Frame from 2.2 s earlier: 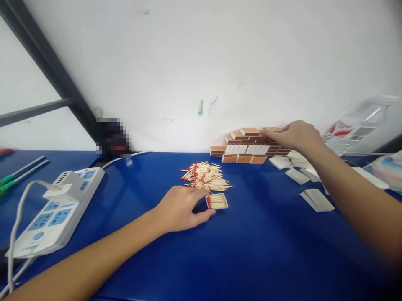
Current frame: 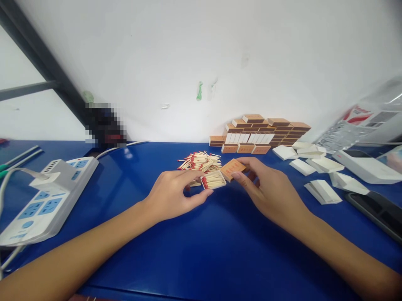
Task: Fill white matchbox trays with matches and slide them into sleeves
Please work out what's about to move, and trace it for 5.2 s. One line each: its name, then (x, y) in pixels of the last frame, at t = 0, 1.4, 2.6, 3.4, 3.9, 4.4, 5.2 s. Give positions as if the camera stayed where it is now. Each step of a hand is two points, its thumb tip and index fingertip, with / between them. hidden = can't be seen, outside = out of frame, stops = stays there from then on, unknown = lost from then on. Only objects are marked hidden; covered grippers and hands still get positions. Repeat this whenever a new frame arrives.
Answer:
orange matchbox sleeve: (233, 169) (227, 170) (211, 191) (201, 140) stops
white matchbox tray: (302, 167) (302, 167) (302, 167) (302, 167) hidden hidden (210, 200)
left hand: (209, 190)/(206, 177) (206, 188)/(201, 176) (219, 210)/(211, 182) (202, 143)/(199, 138) (199, 142)/(195, 140) (190, 180)/(189, 178) (202, 211)/(196, 198)
right hand: (233, 172)/(234, 166) (239, 168)/(234, 169) (221, 197)/(208, 174) (239, 175)/(231, 170) (259, 163)/(261, 166) (286, 166)/(294, 170) (213, 168)/(208, 166)

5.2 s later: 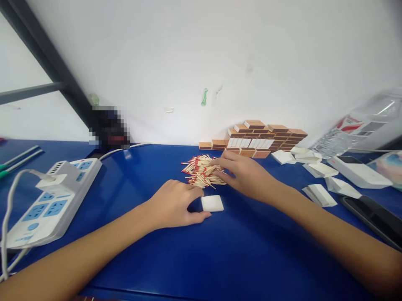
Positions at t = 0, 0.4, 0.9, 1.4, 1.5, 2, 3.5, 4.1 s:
small bunch of red-tipped matches: hidden hidden hidden (218, 187) (216, 185) (210, 200) (211, 207) (212, 209)
right hand: (218, 172)/(213, 170) (213, 170)/(215, 170) (218, 170)/(221, 174) (228, 182)/(229, 185) (230, 185)/(225, 188) (227, 196)/(223, 201) (215, 206)/(218, 210) (215, 209)/(217, 212)

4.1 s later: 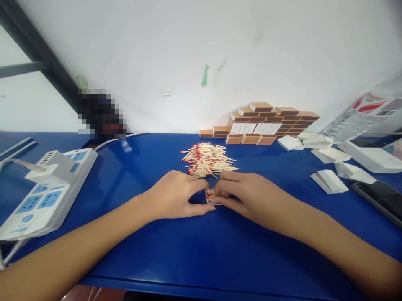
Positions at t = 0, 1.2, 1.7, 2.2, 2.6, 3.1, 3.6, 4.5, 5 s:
right hand: (215, 197)/(217, 200) (214, 195)/(220, 196) (219, 191)/(221, 195) (225, 186)/(229, 191) (226, 177)/(229, 181) (233, 171)/(233, 174) (231, 173)/(230, 178) stops

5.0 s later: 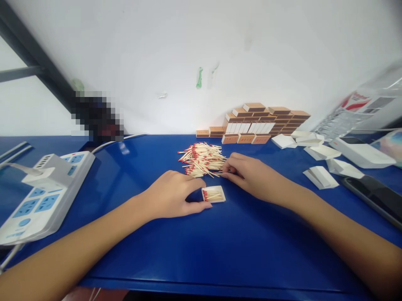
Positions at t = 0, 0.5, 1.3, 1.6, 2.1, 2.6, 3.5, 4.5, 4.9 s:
right hand: (225, 173)/(228, 177) (227, 170)/(230, 174) (216, 191)/(219, 194) (213, 192)/(218, 198) (233, 170)/(236, 175) (227, 182)/(229, 186) (231, 176)/(238, 180) (230, 169)/(234, 171) (231, 172)/(235, 176)

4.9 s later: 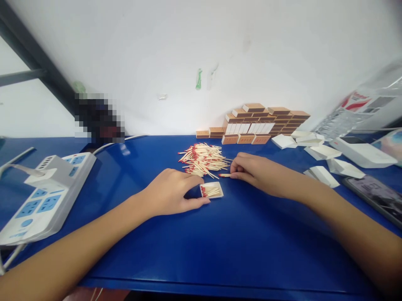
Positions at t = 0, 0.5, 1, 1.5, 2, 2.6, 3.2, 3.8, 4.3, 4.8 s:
a few red-tipped matches: (224, 176) (224, 176) (223, 177) (211, 192) (212, 190) (212, 191) hidden hidden hidden hidden
a few red-tipped matches: hidden hidden hidden hidden hidden hidden (212, 175) (210, 175) (213, 181) (212, 193)
right hand: (231, 172)/(235, 177) (229, 174)/(234, 177) (230, 174)/(235, 180) (218, 190)/(221, 194) (223, 183)/(225, 186) (218, 185)/(221, 190) (218, 175)/(224, 180) (216, 177)/(218, 179) (219, 181)/(224, 185) (214, 192)/(220, 196)

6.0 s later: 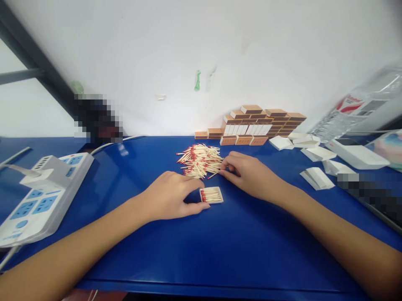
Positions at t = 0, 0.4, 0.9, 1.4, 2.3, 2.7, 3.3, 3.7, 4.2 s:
white matchbox tray: (212, 196) (209, 191) (211, 194) (208, 189) (209, 192) (210, 193) (214, 199) (211, 194) (207, 186)
a few red-tipped matches: (214, 175) (215, 178) (214, 179) (213, 177) (209, 192) (209, 193) hidden hidden hidden
left hand: (206, 203)/(202, 191) (204, 200)/(199, 188) (206, 203)/(201, 191) (204, 199)/(198, 186) (205, 200)/(195, 192) (205, 201)/(198, 191) (209, 207)/(203, 196) (207, 202)/(201, 191) (203, 195)/(198, 182)
right hand: (224, 171)/(225, 174) (230, 166)/(233, 171) (219, 178)/(220, 179) (220, 176)/(222, 179) (218, 188)/(222, 192) (216, 184)/(219, 188) (213, 173)/(214, 171) (218, 168)/(220, 171) (222, 174)/(221, 176)

